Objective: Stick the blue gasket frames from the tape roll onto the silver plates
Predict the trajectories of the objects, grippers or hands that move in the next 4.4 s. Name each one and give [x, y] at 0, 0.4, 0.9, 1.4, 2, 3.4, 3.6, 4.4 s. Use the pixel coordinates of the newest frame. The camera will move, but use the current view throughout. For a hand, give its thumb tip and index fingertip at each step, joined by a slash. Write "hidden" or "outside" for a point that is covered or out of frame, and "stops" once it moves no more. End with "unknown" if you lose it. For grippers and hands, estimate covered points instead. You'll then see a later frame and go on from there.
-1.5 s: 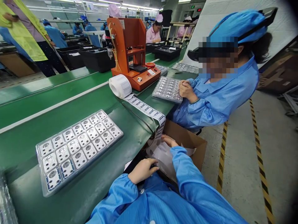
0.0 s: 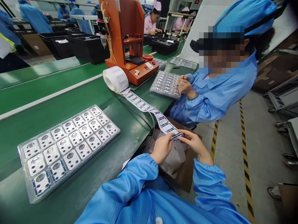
tape strip with blue gaskets: [149, 109] [148, 109] [148, 108] [148, 107] [149, 106] [142, 110] stops
blue gasket frame: [176, 135] [169, 136] [168, 135] [168, 135] [175, 150] [128, 152] [124, 155] [115, 155]
left hand: [172, 142]/[174, 135] [165, 138]/[166, 134] [163, 136]/[164, 134] [163, 135]/[163, 134] [159, 133]/[161, 134] [71, 169]/[67, 160] [77, 167]/[69, 156] [69, 163]/[67, 154]
right hand: [178, 138]/[175, 132] [172, 137]/[171, 133] [177, 134]/[173, 129] [174, 135]/[172, 135] [184, 150]/[181, 151] [133, 158]/[134, 153] [128, 160]/[128, 159] [124, 155]/[122, 157]

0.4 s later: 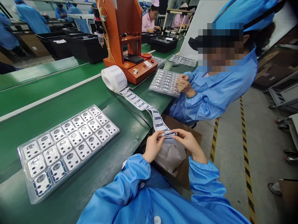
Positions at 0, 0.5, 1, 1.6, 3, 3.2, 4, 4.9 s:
blue gasket frame: [169, 134] [167, 134] [167, 134] [174, 149] [127, 152] [123, 155] [114, 155] [118, 195]
silver plate with holes: [72, 160] [72, 160] [72, 160] [72, 160] [72, 160] [72, 160] [72, 160] [62, 158]
left hand: [164, 137]/[165, 133] [163, 135]/[163, 133] [162, 134]/[162, 133] [158, 132]/[160, 133] [71, 170]/[66, 161] [76, 168]/[69, 157] [69, 164]/[67, 154] [67, 157]/[60, 150]
right hand: [171, 136]/[170, 132] [176, 133]/[172, 128] [173, 134]/[172, 134] [184, 149]/[180, 150] [132, 158]/[133, 153] [127, 160]/[127, 158] [123, 155]/[121, 157] [126, 201]/[127, 189]

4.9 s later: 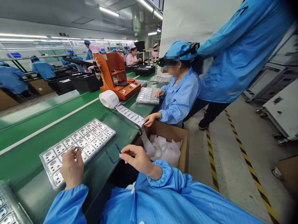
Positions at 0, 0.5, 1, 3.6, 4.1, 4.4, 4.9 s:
blue gasket frame: [114, 155] [113, 151] [119, 144] [115, 135] [114, 133] stops
silver plate with holes: [76, 152] [79, 152] [75, 155] hidden hidden hidden [108, 150]
left hand: [80, 150]/[74, 148] [82, 153]/[77, 150] [78, 157]/[74, 151] unknown
right hand: [119, 156]/[120, 155] [116, 152]/[118, 152] [120, 144]/[124, 145] [117, 135]/[119, 139] [115, 132]/[118, 135] stops

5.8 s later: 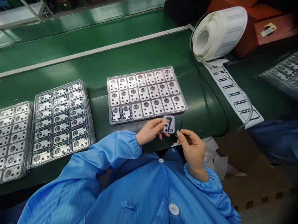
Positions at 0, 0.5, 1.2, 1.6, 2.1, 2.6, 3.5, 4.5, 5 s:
blue gasket frame: [175, 126] [171, 128] [171, 127] [171, 127] [171, 127] [171, 127] [170, 127] [168, 125] [168, 125]
right hand: [177, 133]/[176, 133] [174, 133]/[173, 133] [174, 133]/[174, 133] [175, 133]/[174, 133] [174, 134]/[174, 133] [175, 133]/[174, 134] [175, 134]/[173, 133] [174, 135]/[171, 129] [174, 137]/[171, 129]

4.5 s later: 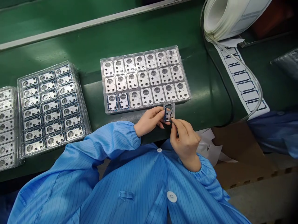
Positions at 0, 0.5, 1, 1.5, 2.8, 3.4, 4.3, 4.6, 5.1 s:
right hand: [174, 126]/[171, 119] [173, 127]/[172, 119] [174, 127]/[174, 118] [175, 125]/[174, 118] [172, 117]/[172, 117] [174, 117]/[172, 119] [181, 116]/[178, 115] [181, 113]/[178, 113] [179, 112]/[177, 112]

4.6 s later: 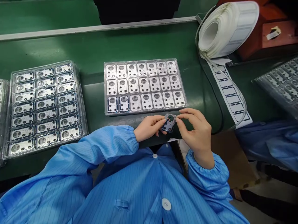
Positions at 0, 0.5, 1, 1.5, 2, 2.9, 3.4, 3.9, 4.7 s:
right hand: [179, 119]/[176, 118] [177, 118]/[175, 118] [177, 118]/[176, 117] [178, 119]/[176, 119] [178, 122]/[178, 122] [176, 122]/[175, 123] [176, 123]/[175, 123] [177, 125]/[174, 122] [185, 124]/[184, 113]

